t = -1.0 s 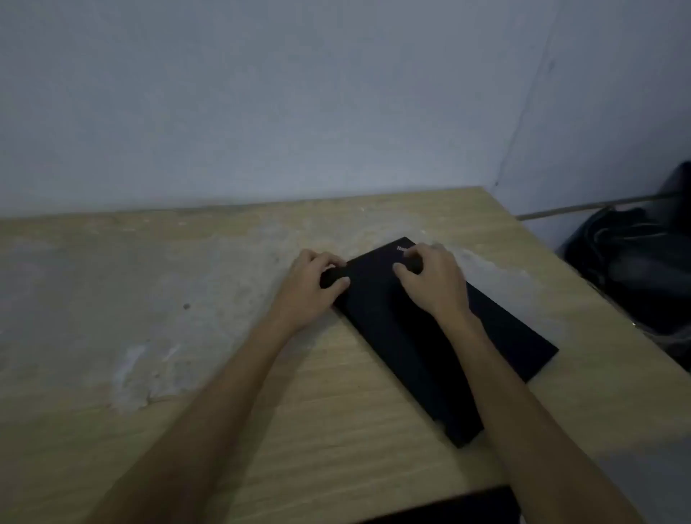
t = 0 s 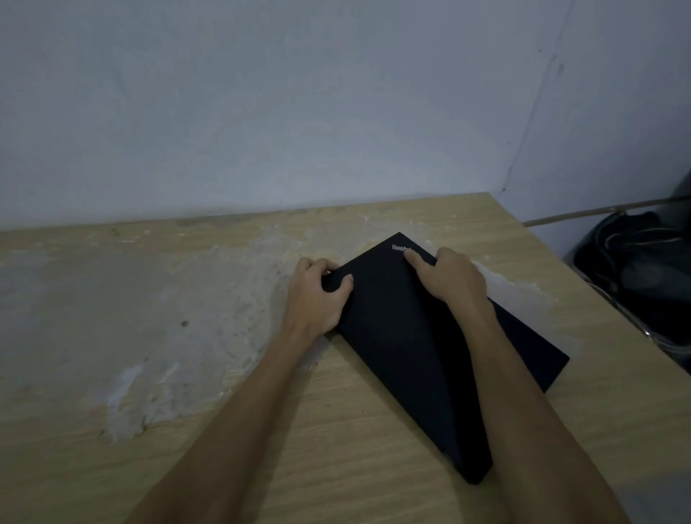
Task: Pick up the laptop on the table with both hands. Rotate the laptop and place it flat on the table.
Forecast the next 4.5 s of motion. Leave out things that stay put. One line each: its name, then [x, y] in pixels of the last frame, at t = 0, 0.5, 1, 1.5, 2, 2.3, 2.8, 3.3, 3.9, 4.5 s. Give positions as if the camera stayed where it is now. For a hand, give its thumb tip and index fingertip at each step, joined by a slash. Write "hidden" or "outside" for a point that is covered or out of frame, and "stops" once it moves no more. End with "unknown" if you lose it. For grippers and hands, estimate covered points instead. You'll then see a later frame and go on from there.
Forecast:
black ThinkPad laptop: [434, 333] [377, 311] [320, 234] [300, 219] [286, 211] [257, 215] [252, 218] [271, 208] [279, 243] [280, 251]
left hand: [350, 275]/[342, 274] [307, 228]/[290, 217] [272, 215]/[287, 219] [227, 212]/[227, 217] [227, 211]/[230, 219] [189, 210]/[202, 216] [178, 205]/[191, 211] [197, 221]/[189, 222] [216, 244]/[207, 254] [219, 254]/[208, 262]
right hand: [409, 249]/[436, 275] [399, 215]/[404, 244] [394, 186]/[372, 198] [389, 208]/[363, 210] [378, 214]/[351, 210] [352, 192]/[364, 203] [311, 182]/[331, 187] [329, 196]/[338, 205] [330, 231]/[345, 237] [333, 241]/[347, 244]

